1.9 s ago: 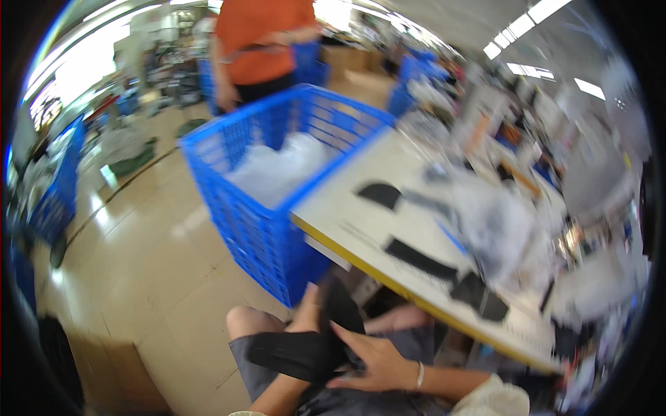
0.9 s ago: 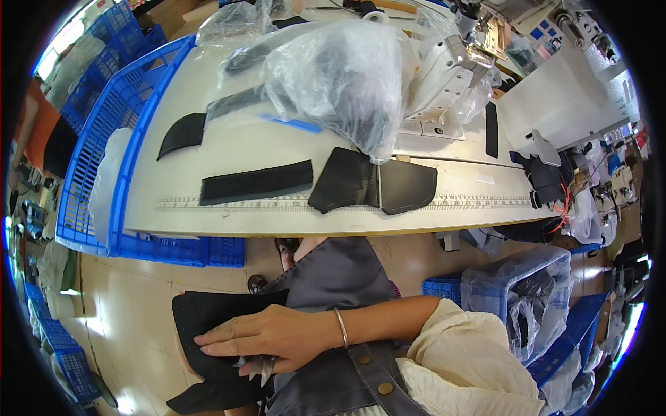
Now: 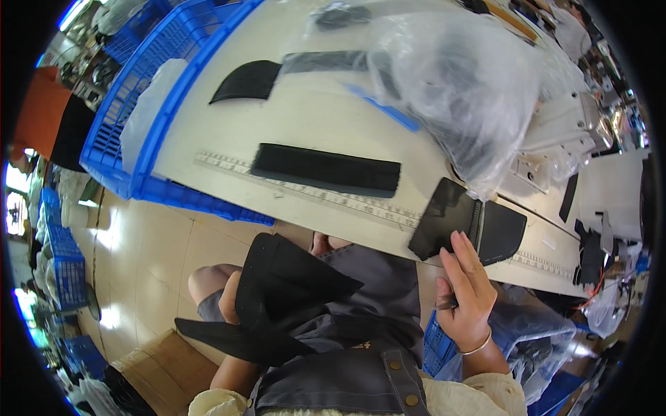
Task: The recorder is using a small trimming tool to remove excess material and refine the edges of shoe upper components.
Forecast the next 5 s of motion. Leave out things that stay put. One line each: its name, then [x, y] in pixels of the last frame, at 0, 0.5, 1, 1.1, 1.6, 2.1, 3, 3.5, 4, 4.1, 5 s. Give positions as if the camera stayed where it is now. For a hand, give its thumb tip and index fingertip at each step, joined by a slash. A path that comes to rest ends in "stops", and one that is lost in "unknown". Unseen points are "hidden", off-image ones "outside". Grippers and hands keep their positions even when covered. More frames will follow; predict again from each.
Y-shaped black and gray shoe piece: [250, 342] [231, 379] [299, 294] [284, 304] [272, 291] [273, 320] [266, 326] [266, 318] [280, 285] [278, 288] [264, 310]
wide black stitched leather panel: [289, 281] [261, 289] [268, 344] [268, 348] [282, 379] [280, 392] [272, 399] [280, 389] [272, 344] [274, 346] [275, 394]
small metal thread snips: [445, 302] hidden hidden hidden hidden [291, 381] [280, 373] [309, 359] [297, 367] [287, 379] [285, 366]
left hand: [290, 266]/[277, 234] [239, 306]/[239, 279] [257, 320]/[253, 290] [263, 325]/[263, 301] [267, 358]/[259, 347] [267, 379]/[260, 368] [265, 385]/[260, 370] [275, 376]/[263, 365] [286, 349]/[264, 340] [281, 344]/[259, 336] [265, 379]/[256, 364]
right hand: [443, 277]/[445, 251] [280, 325]/[248, 305] [245, 315]/[255, 304] [247, 321]/[253, 308] [260, 324]/[268, 310] [301, 373]/[282, 365] [300, 368]/[273, 374] [304, 365]/[300, 338] [305, 349]/[273, 343] [297, 355]/[271, 350] [292, 364]/[279, 356]

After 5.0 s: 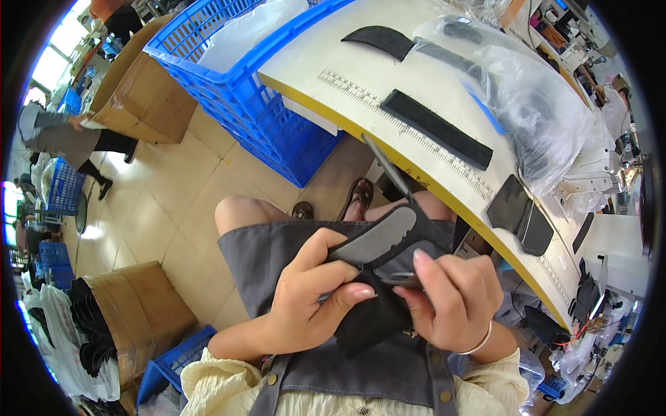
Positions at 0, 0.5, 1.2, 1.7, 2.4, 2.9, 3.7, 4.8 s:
Y-shaped black and gray shoe piece: [406, 213] [402, 219] [403, 237] [397, 223] [420, 222] [419, 231] [413, 232] [418, 231]
wide black stitched leather panel: [371, 317] [374, 318] [399, 300] [392, 301] [381, 304] [384, 316] [387, 315] [392, 308]
small metal thread snips: [404, 279] [398, 274] [413, 261] [406, 282] [457, 269] [403, 281] [424, 281] [447, 257]
left hand: [376, 294]/[353, 282] [380, 296]/[363, 283] [382, 287]/[369, 272] [372, 256]/[362, 241] [382, 286]/[365, 275] [386, 305]/[360, 291] [396, 302]/[357, 292] [379, 289]/[364, 282]
right hand: [401, 282]/[416, 259] [411, 273]/[412, 260] [398, 269]/[402, 220] [404, 274]/[398, 250] [411, 267]/[450, 208] [414, 285]/[421, 273] [402, 288]/[412, 265] [416, 256]/[425, 217]

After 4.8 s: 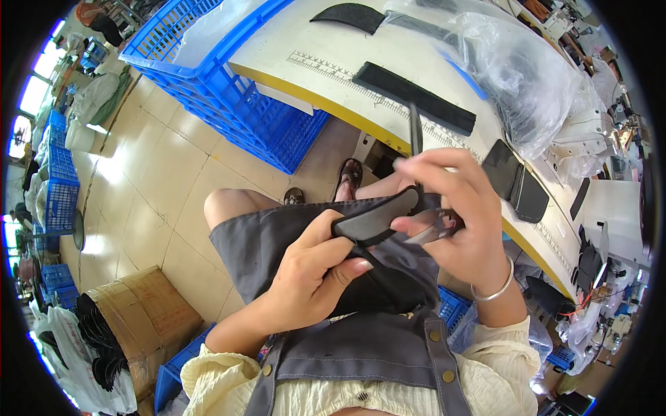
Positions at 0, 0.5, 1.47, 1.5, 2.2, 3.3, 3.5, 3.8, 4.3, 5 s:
Y-shaped black and gray shoe piece: [402, 203] [396, 196] [395, 208] [403, 204] [399, 210] [382, 209] [387, 209] [378, 216] [385, 206] [393, 223]
wide black stitched leather panel: [383, 286] [371, 287] [378, 290] [379, 285] [385, 284] [366, 285] [368, 281] [382, 288] [387, 285] [398, 286]
small metal thread snips: [435, 228] [386, 251] [452, 220] [447, 217] [460, 230] [385, 259] [383, 259] [379, 257] [428, 264] [444, 218]
left hand: [367, 267]/[350, 261] [374, 274]/[351, 259] [373, 270]/[343, 264] [373, 267]/[344, 262] [383, 277]/[339, 270] [373, 293]/[341, 268] [373, 296]/[342, 271] [380, 301]/[355, 278] [370, 266]/[342, 266] [394, 285]/[355, 284]
right hand: [402, 229]/[406, 186] [404, 251]/[399, 242] [419, 239]/[441, 198] [422, 230]/[447, 185] [400, 243]/[421, 227] [397, 255]/[395, 246] [395, 259]/[391, 249] [380, 264]/[380, 245] [386, 281]/[395, 244] [392, 250]/[406, 217]

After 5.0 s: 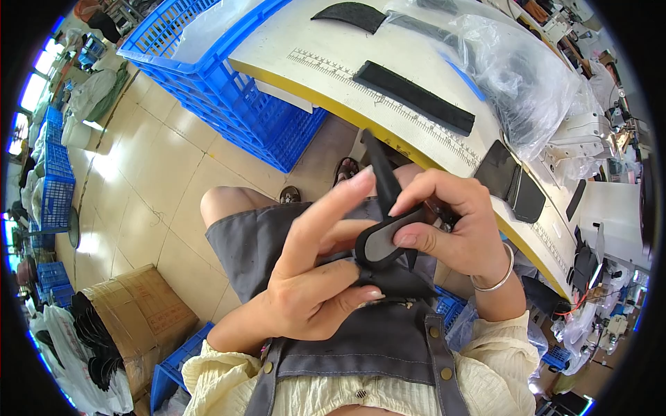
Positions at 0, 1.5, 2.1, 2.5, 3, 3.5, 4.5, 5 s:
Y-shaped black and gray shoe piece: [391, 220] [408, 213] [396, 223] [390, 207] [392, 226] [396, 225] [396, 220] [398, 238]
wide black stitched leather panel: [398, 283] [392, 278] [391, 282] [388, 288] [372, 284] [371, 291] [383, 285] [382, 286]
small metal thread snips: [442, 215] [450, 234] [455, 259] [440, 222] [396, 285] [395, 280] [387, 267] [440, 231]
left hand: [393, 282]/[354, 282] [367, 290]/[337, 287] [373, 271]/[343, 271] [377, 288]/[335, 282] [378, 314]/[319, 296] [377, 309]/[329, 298] [387, 309]/[325, 292] [351, 278]/[315, 290]
right hand: [390, 247]/[404, 215] [405, 250]/[407, 200] [409, 241]/[428, 223] [395, 255]/[402, 219] [395, 281]/[401, 250] [392, 282]/[410, 257] [408, 265]/[407, 256] [405, 267]/[393, 230]

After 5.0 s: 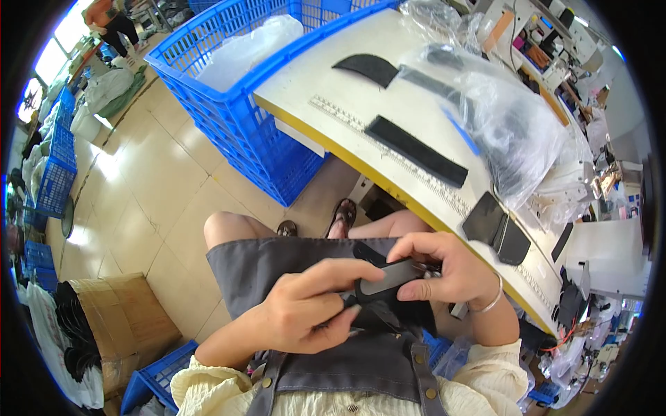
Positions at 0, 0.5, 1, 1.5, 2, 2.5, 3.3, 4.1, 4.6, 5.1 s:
Y-shaped black and gray shoe piece: [393, 275] [442, 90] [447, 136] stops
wide black stitched leather panel: [377, 314] [280, 213] [303, 215] [331, 196] [379, 261] [373, 277] [370, 288] [372, 286] [356, 279] [371, 300]
small metal thread snips: [429, 270] [416, 236] [403, 203] [414, 161] [460, 214] [429, 242] [442, 234] [438, 241] [431, 225] [432, 240]
left hand: [351, 306]/[318, 314] [206, 174]/[224, 188] [233, 170]/[244, 170] [254, 143]/[255, 157] [313, 237]/[295, 237] [373, 256]/[364, 246] [353, 279]/[355, 250] [340, 288]/[352, 257] [326, 244]/[338, 227] [355, 283]/[354, 283]
right hand: [397, 299]/[389, 268] [454, 112]/[466, 91] [376, 215]/[370, 189] [388, 168]/[387, 168] [437, 219]/[436, 221] [409, 247]/[406, 236] [403, 240]/[404, 228] [401, 252]/[397, 241] [394, 237]/[392, 226] [388, 253]/[381, 235]

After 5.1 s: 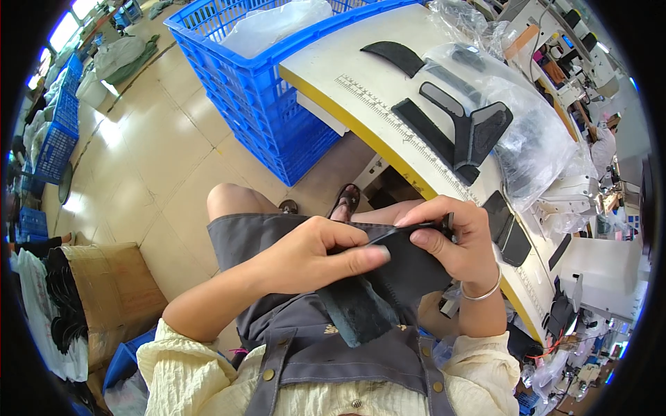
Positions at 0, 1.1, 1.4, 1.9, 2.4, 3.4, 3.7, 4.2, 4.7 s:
wide black stitched leather panel: [383, 281] [357, 262] [359, 262] [362, 264] [355, 264] [358, 260] [360, 262] stops
small metal thread snips: [448, 224] [426, 291] [428, 293] [425, 293] [412, 282] [433, 292] [423, 289] stops
left hand: [367, 262]/[364, 262] [346, 287]/[322, 277] [347, 292]/[318, 281] [349, 292]/[323, 281] [348, 282]/[335, 269] [339, 284]/[330, 273] [341, 287]/[317, 285] [345, 288]/[320, 285] [348, 287]/[328, 282]
right hand: [404, 234]/[400, 215] [435, 288]/[437, 277] [441, 290]/[439, 281] [432, 290]/[434, 283] [431, 283]/[428, 284] [437, 288]/[448, 280] [429, 289]/[438, 282] [424, 286]/[433, 282] [433, 286]/[437, 277]

